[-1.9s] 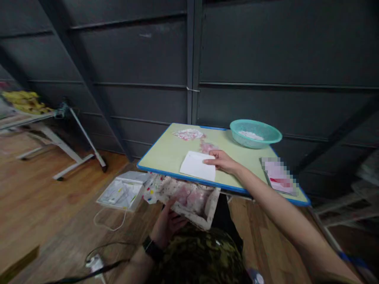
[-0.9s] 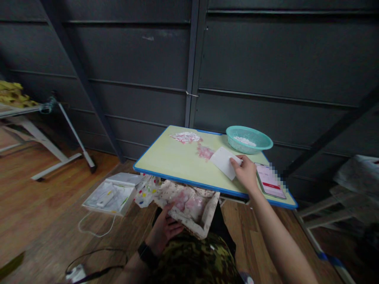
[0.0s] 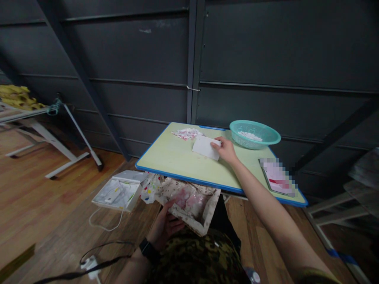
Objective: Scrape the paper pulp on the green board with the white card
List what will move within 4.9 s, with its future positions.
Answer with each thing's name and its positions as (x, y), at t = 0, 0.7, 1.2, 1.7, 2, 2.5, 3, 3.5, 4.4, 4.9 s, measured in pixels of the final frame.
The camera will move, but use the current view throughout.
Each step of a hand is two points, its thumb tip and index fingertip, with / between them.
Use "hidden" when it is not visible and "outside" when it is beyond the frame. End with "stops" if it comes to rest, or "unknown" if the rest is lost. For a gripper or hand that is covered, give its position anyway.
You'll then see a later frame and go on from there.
white plastic scraper card: (206, 148) (201, 147) (199, 150) (206, 150) (210, 157) (196, 166) (205, 151) (196, 162) (210, 147) (205, 147)
floral fabric-lined basket: (187, 203) (189, 204) (187, 202) (185, 200) (182, 197) (181, 196) (176, 195) stops
left hand: (174, 202)/(179, 207) (176, 203)/(181, 208) (174, 202)/(179, 206) (172, 201)/(177, 203) (170, 199)/(174, 197) (169, 197)/(174, 197) stops
right hand: (212, 143)/(212, 143) (207, 144)/(207, 142) (205, 147)/(206, 146) (213, 147)/(217, 147) (216, 154)/(221, 154) (202, 162)/(208, 161) (210, 146)/(210, 145) (202, 158)/(200, 156) (217, 144)/(215, 141) (213, 145)/(211, 141)

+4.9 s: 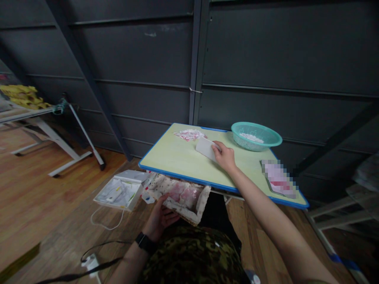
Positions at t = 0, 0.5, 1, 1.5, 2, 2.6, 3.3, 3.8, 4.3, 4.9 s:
white plastic scraper card: (207, 148) (207, 145) (212, 149) (211, 150) (208, 149) (203, 151) (206, 151) (202, 152) (208, 150) (206, 158)
right hand: (214, 146)/(212, 143) (216, 145)/(214, 141) (220, 145)/(218, 140) (218, 145)/(216, 141) (214, 147)/(214, 141) (210, 148)/(208, 144) (213, 146)/(211, 144) (209, 148)/(208, 145) (216, 146)/(213, 144) (212, 152)/(213, 152)

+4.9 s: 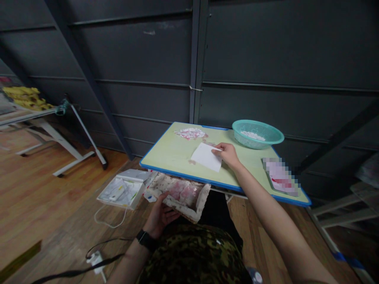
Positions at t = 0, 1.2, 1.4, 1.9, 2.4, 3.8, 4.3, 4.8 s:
white plastic scraper card: (207, 157) (200, 155) (197, 163) (197, 161) (203, 151) (216, 148) (212, 149) (211, 150)
right hand: (213, 151)/(214, 151) (206, 151)/(205, 149) (203, 157)/(202, 156) (204, 155)/(202, 154) (212, 145)/(210, 144) (225, 141)/(221, 141) (221, 142)/(218, 142) (218, 143)/(215, 142)

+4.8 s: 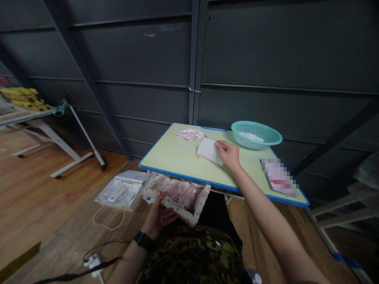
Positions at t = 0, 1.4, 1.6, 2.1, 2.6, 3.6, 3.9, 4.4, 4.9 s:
white plastic scraper card: (210, 151) (202, 155) (206, 152) (209, 151) (207, 151) (204, 157) (203, 160) (198, 165) (200, 158)
right hand: (217, 144)/(214, 143) (209, 148)/(207, 147) (212, 145)/(211, 145) (216, 144)/(214, 143) (215, 144)/(213, 145) (209, 149)/(208, 149) (207, 152)/(205, 152) (203, 157)/(200, 156) (206, 151)/(204, 150)

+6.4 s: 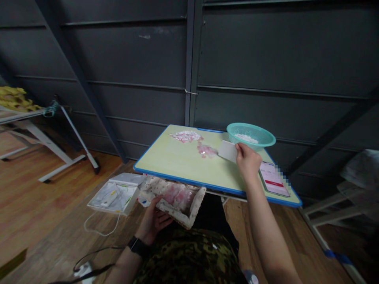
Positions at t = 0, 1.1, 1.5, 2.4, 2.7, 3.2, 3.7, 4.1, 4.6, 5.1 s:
white plastic scraper card: (229, 151) (209, 151) (208, 152) (203, 154) (198, 161) (197, 169) (209, 149) (210, 151) (212, 151) (208, 152)
right hand: (238, 147)/(236, 146) (214, 144)/(213, 144) (213, 144)/(212, 144) (208, 149)/(210, 149) (204, 154)/(206, 153) (202, 162)/(207, 161) (217, 141)/(216, 143) (218, 141)/(218, 144) (221, 141)/(220, 144) (217, 142)/(217, 145)

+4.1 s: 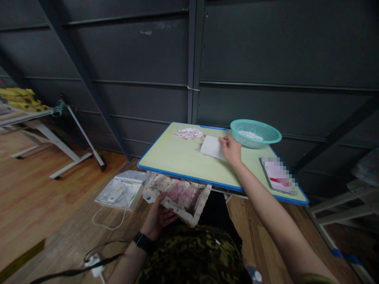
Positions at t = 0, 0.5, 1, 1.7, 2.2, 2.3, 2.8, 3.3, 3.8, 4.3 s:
white plastic scraper card: (213, 148) (215, 148) (211, 149) (212, 149) (208, 150) (206, 152) (202, 156) (194, 164) (213, 144) (203, 146)
right hand: (221, 138)/(221, 141) (224, 138)/(223, 141) (220, 139)/(220, 142) (220, 139)/(220, 142) (214, 142)/(215, 145) (211, 144)/(213, 146) (208, 148)/(211, 150) (198, 155)/(202, 157) (219, 138)/(220, 139) (209, 144)/(208, 144)

